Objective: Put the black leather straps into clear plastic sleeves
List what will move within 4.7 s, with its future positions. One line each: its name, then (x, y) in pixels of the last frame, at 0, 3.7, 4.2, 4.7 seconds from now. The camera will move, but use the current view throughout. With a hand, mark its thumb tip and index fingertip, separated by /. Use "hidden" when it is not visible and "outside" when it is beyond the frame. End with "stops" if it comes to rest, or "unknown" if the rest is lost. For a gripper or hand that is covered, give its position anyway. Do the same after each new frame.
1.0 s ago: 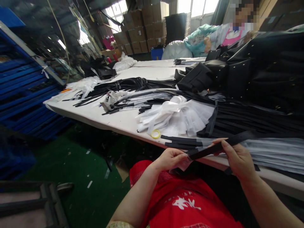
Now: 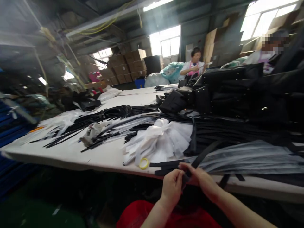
left hand: (180, 172)/(185, 180) (177, 134)/(176, 131) (185, 122)/(185, 122) (157, 104)/(157, 105)

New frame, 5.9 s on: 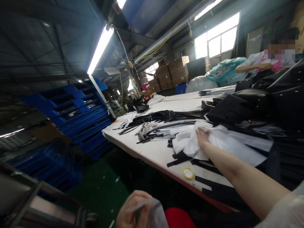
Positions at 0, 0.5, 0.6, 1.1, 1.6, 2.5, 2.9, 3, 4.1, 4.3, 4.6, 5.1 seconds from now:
clear plastic sleeve: (153, 212) (207, 217) (217, 218) (261, 222) (264, 227) outside outside outside outside outside (230, 227) outside
black leather strap: hidden hidden hidden hidden hidden outside outside outside (297, 202) (282, 197) outside outside
right hand: (193, 133)/(194, 131) (212, 160)/(205, 153) (215, 169)/(206, 164) outside outside outside outside outside (255, 197)/(238, 198) (259, 193)/(244, 195) (273, 196)/(252, 191) (274, 207)/(255, 200)

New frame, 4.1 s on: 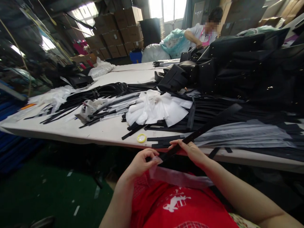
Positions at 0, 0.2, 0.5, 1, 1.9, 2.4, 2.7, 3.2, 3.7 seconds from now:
clear plastic sleeve: (177, 177) (156, 173) (166, 164) (169, 166) (171, 166) (175, 165) (175, 163) (177, 162) (176, 161)
black leather strap: (196, 134) (191, 134) (206, 130) (211, 135) (187, 138) (188, 142) (186, 145) (183, 148) (180, 154)
left hand: (157, 162)/(154, 165) (138, 164)/(138, 168) (169, 161)/(167, 164) (173, 163)/(171, 165) (176, 160)/(174, 164) (179, 154)/(178, 163) (180, 153)/(178, 163) (181, 147)/(181, 157) (183, 147)/(180, 147)
right hand: (178, 140)/(170, 144) (181, 137)/(174, 141) (186, 136)/(178, 137) (186, 141)/(178, 142) (186, 134)/(176, 136) (190, 132)/(179, 136) (190, 134)/(182, 135) (187, 137)/(180, 138) (184, 140)/(178, 143)

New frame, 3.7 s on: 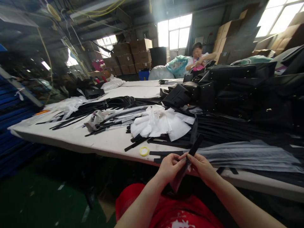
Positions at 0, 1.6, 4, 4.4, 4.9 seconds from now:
clear plastic sleeve: (179, 177) (218, 159) hidden hidden hidden
black leather strap: (183, 170) (218, 159) hidden hidden hidden
left hand: (186, 163)/(182, 163) (146, 158)/(145, 151) (161, 181)/(158, 182) (161, 160)/(161, 162) (165, 161)/(163, 163)
right hand: (187, 155)/(181, 158) (236, 158)/(233, 156) (168, 142)/(166, 140) (168, 177)/(162, 168) (167, 169)/(165, 170)

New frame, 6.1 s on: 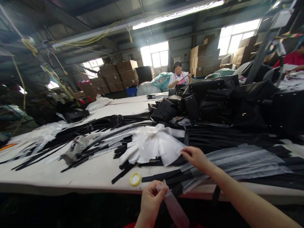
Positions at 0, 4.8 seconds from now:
left hand: (167, 186)/(165, 191) outside
right hand: (183, 153)/(180, 154) outside

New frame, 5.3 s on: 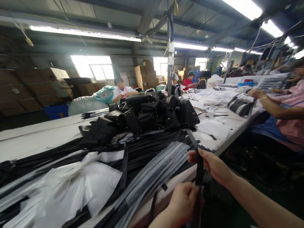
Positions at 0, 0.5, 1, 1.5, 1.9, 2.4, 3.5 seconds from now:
clear plastic sleeve: (198, 208) (189, 209) (186, 208) (176, 167) hidden hidden hidden
black leather strap: (199, 176) (191, 188) (187, 203) (176, 167) hidden hidden hidden
bundle of sleeved black straps: (154, 175) (154, 175) (154, 175) (154, 175) (156, 175) (150, 180) (154, 212)
left hand: (200, 181)/(202, 198) (194, 179)/(197, 194) (194, 190)/(200, 194) outside outside/(114, 201) outside/(117, 216) outside
right hand: (198, 152)/(188, 156) (191, 156)/(183, 158) (184, 169)/(180, 173) (208, 129)/(206, 132) (182, 148)/(180, 135) (180, 161)/(166, 151) (184, 164)/(179, 164)

